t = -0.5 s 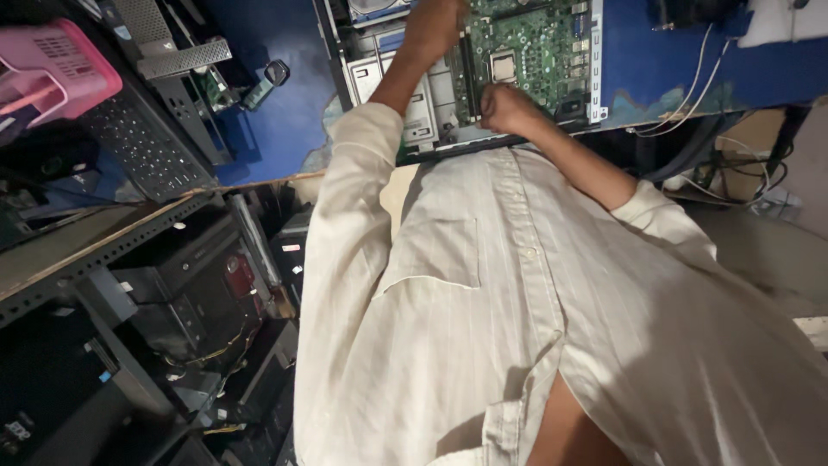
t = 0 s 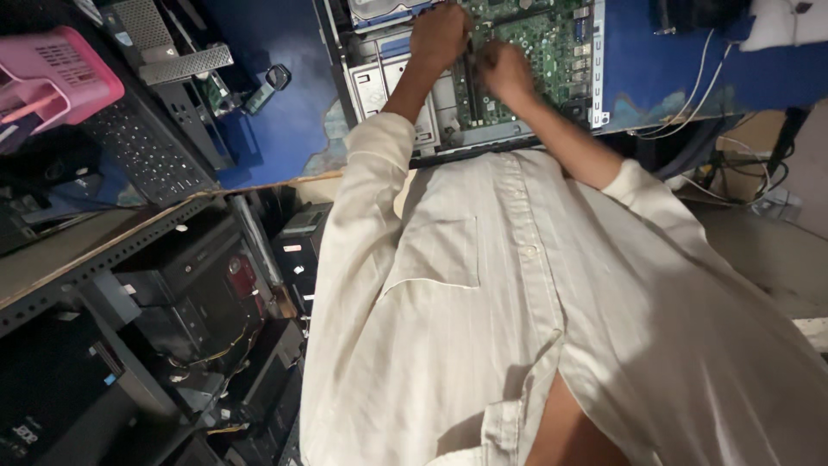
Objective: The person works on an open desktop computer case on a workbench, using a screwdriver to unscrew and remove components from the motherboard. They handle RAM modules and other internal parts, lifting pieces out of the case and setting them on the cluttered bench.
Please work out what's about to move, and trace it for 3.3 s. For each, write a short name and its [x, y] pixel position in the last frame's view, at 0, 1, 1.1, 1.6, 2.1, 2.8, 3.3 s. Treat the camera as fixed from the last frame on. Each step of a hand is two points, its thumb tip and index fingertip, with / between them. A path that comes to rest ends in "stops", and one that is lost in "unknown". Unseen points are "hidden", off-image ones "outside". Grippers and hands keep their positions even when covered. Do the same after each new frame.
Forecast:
green RAM module: hidden hidden hidden outside outside [485, 59] [517, 40]
left hand: [472, 29]/[472, 23] [474, 44]/[468, 29] [473, 49]/[467, 36] [484, 41]/[476, 22] [494, 0]/outside [480, 36]/[478, 24] [452, 85]/[463, 71]
right hand: [475, 54]/[474, 50] [476, 47]/[465, 46] [473, 44]/[471, 43] outside outside [497, 109]/[496, 102] [514, 55]/[527, 25]

